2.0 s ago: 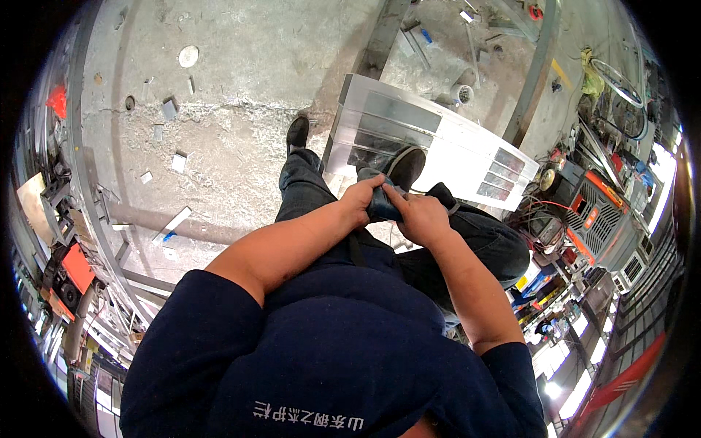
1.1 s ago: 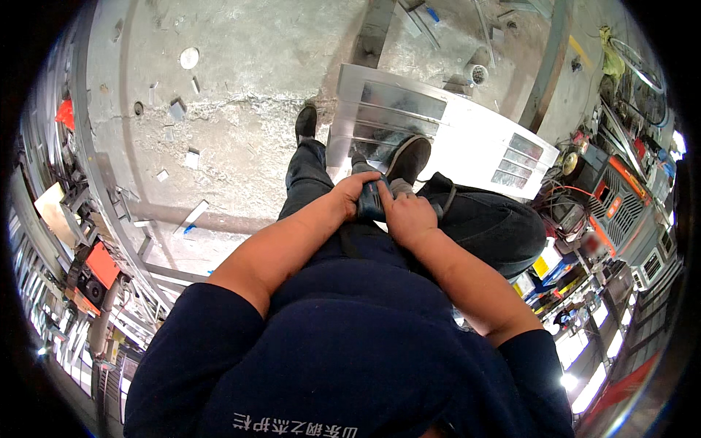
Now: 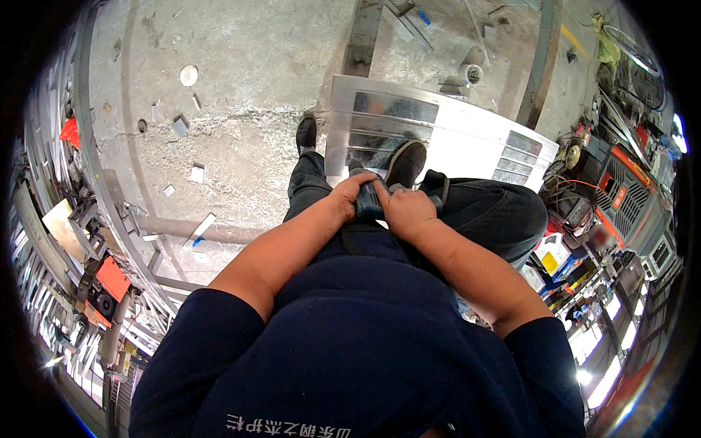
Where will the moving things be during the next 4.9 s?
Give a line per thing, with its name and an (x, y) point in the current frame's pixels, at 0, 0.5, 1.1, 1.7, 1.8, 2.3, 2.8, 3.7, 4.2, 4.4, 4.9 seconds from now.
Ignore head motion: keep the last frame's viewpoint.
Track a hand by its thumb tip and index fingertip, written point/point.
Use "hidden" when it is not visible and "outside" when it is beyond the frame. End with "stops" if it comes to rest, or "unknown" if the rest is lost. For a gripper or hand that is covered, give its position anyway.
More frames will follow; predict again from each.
dark teal power drill: (369, 200) (369, 200) (370, 200) (369, 198) (368, 197) (367, 191) (383, 189) (376, 180) stops
left hand: (374, 174)/(378, 181) (375, 173)/(378, 181) (375, 173)/(378, 180) (374, 169)/(378, 178) (374, 169)/(378, 178) (373, 167)/(377, 175) (384, 159)/(389, 167) (377, 152)/(381, 159) stops
right hand: (390, 208)/(382, 186) (389, 209)/(383, 186) (390, 206)/(381, 184) (392, 208)/(379, 179) (393, 209)/(379, 178) (392, 205)/(377, 176) (407, 202)/(391, 169) (402, 192)/(386, 159) stops

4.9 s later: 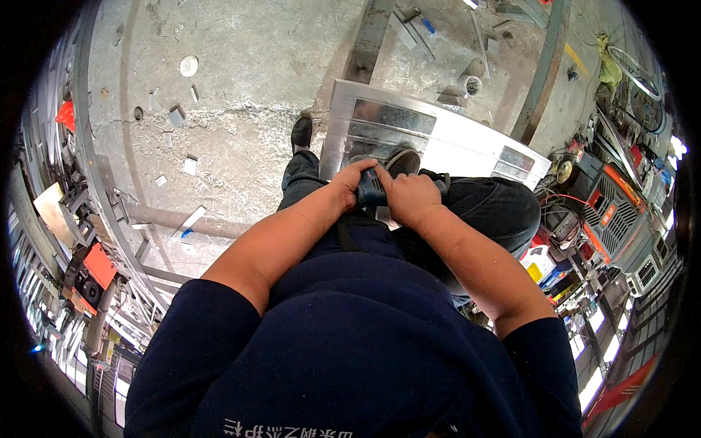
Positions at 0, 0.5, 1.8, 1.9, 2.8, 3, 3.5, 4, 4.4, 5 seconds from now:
dark teal power drill: (372, 187) (362, 185) (372, 183) (370, 186) (389, 172) (389, 166) (393, 173) (387, 207) (382, 220) (385, 189)
left hand: (375, 158)/(378, 167) (365, 158)/(371, 165) (374, 157)/(378, 165) (374, 157)/(380, 166) (387, 141)/(395, 151) (385, 138)/(395, 147) (389, 144)/(395, 153) (387, 172)/(392, 182) (383, 181)/(390, 192) (385, 155)/(395, 165)
right hand: (397, 201)/(383, 167) (385, 193)/(375, 166) (396, 202)/(381, 165) (395, 201)/(380, 165) (412, 187)/(393, 151) (412, 181)/(394, 146) (416, 189)/(398, 151) (408, 223)/(394, 182) (410, 243)/(388, 197) (405, 210)/(388, 167)

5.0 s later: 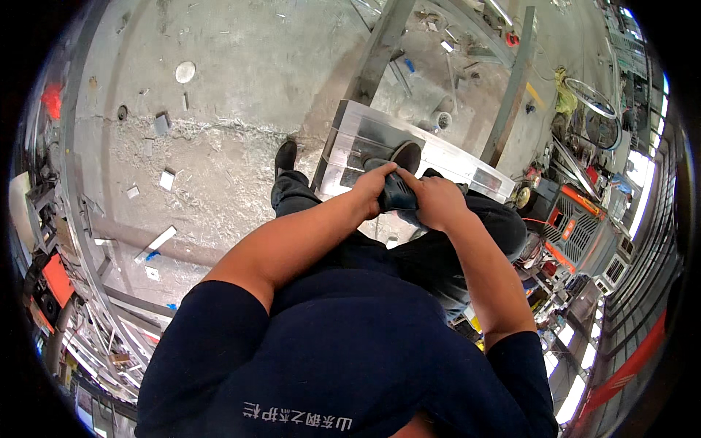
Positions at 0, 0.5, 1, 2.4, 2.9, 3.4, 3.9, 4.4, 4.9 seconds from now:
dark teal power drill: (395, 192) (390, 180) (385, 179) (384, 174) (384, 175) (385, 174) (385, 174) (395, 169) (402, 155)
left hand: (394, 163)/(400, 173) (386, 155)/(393, 163) (385, 154)/(388, 164) (385, 148)/(388, 161) (384, 148)/(387, 160) (386, 148)/(390, 158) (383, 148)/(385, 159) (387, 143)/(394, 152) (395, 129)/(400, 138)
right hand: (417, 208)/(402, 170) (414, 192)/(398, 158) (411, 187)/(395, 158) (411, 177)/(398, 158) (410, 178)/(396, 156) (409, 179)/(395, 156) (410, 188)/(394, 154) (420, 186)/(402, 148) (428, 163)/(406, 132)

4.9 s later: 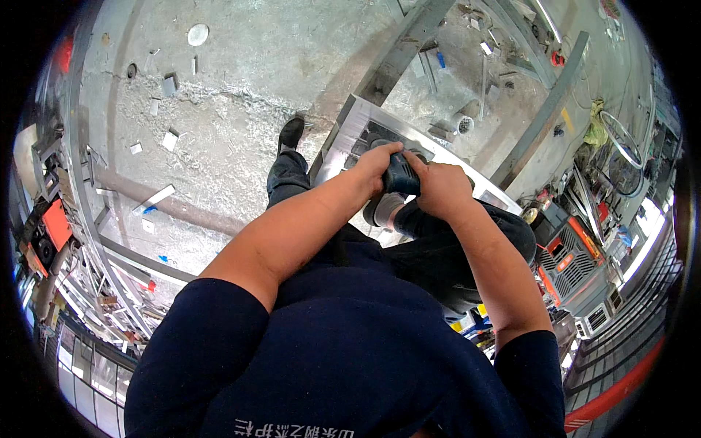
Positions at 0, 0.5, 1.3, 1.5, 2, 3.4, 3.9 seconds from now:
dark teal power drill: (401, 175) (399, 172) (397, 170) (398, 170) (397, 170) (398, 167) (446, 178)
left hand: (401, 143)/(405, 153) (400, 142)/(405, 152) (400, 140)/(403, 151) (401, 142)/(403, 152) (400, 141)/(403, 152) (398, 137)/(403, 147) (439, 148)/(442, 166)
right hand: (426, 192)/(410, 152) (424, 188)/(411, 151) (423, 183)/(412, 150) (425, 185)/(411, 149) (426, 186)/(410, 149) (422, 174)/(406, 144) (476, 195)/(458, 157)

